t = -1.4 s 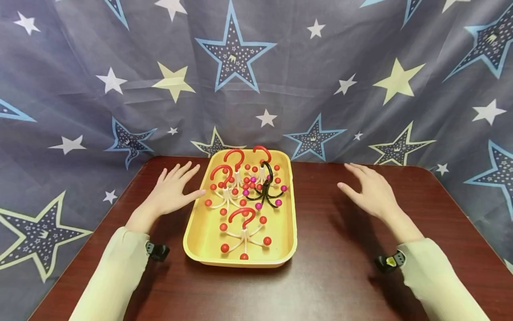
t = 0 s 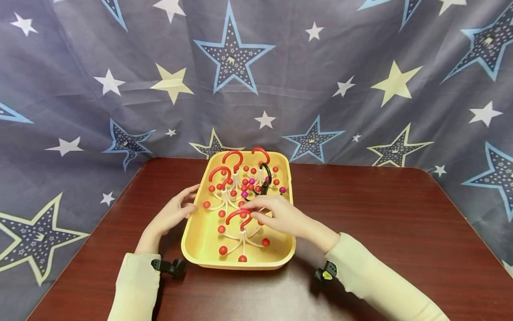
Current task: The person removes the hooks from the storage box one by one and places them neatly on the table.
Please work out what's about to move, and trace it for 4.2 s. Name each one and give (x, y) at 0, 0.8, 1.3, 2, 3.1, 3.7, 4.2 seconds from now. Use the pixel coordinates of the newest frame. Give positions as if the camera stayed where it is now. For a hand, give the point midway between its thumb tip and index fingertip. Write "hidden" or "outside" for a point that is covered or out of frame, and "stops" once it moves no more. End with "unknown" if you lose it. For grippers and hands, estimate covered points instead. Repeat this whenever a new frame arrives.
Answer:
white multi-prong hanger with red hook: (243, 235) (258, 219) (296, 190) (315, 175) stops
right hand: (241, 211) (258, 191) (297, 162) (319, 151) (319, 158) (299, 155) (262, 175)

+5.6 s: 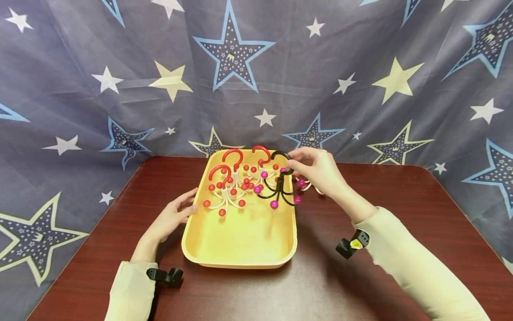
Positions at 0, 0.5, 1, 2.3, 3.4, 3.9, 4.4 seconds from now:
black multi-prong hanger with magenta beads: (280, 183) (315, 181) (344, 181) (352, 176) stops
right hand: (281, 161) (319, 158) (347, 155) (359, 153) (324, 142) (283, 144) (263, 150)

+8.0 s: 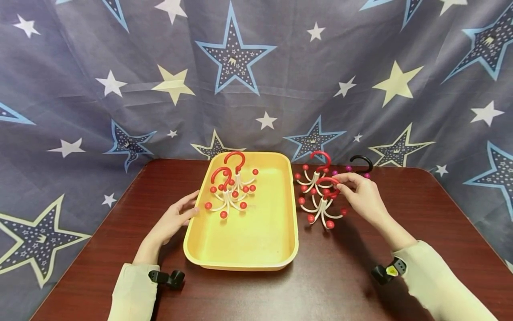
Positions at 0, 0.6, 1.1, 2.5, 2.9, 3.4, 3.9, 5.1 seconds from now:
white multi-prong hanger with red hook: (227, 196) (227, 196) (227, 196) (226, 196) (227, 197) (227, 197) (239, 189) (331, 175)
right hand: (329, 181) (326, 182) (288, 172) (217, 171) (218, 172) (220, 168) (235, 156) (340, 132)

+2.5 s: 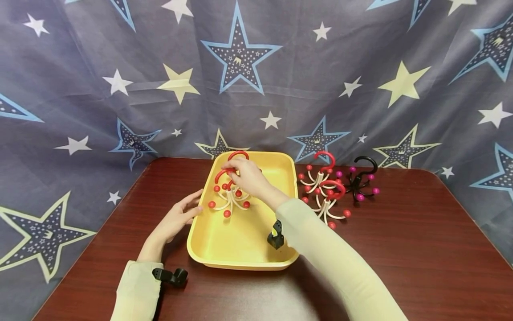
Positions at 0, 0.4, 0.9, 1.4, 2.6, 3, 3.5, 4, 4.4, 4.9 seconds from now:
white multi-prong hanger with red hook: (230, 195) (230, 197) (231, 197) (243, 188) (336, 175) (365, 181) (379, 190) (373, 200) (371, 203) (369, 203)
right hand: (221, 170) (222, 171) (224, 168) (239, 156) (346, 132) (379, 140) (392, 157) (385, 170) (380, 177) (375, 177)

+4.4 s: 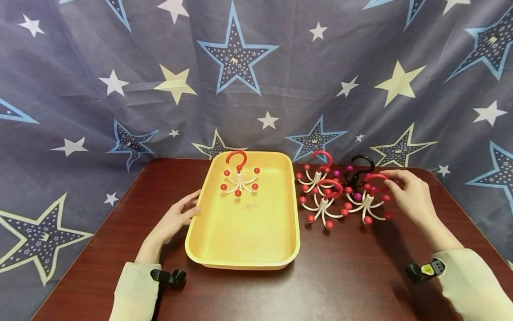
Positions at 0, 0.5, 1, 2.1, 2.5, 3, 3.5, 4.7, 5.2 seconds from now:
white multi-prong hanger with red hook: (240, 178) (240, 178) (240, 178) (240, 178) (236, 180) (236, 180) (237, 181) (285, 201) (317, 219)
right hand: (377, 175) (372, 176) (339, 159) (253, 153) (237, 153) (234, 156) (238, 154) (293, 166) (327, 186)

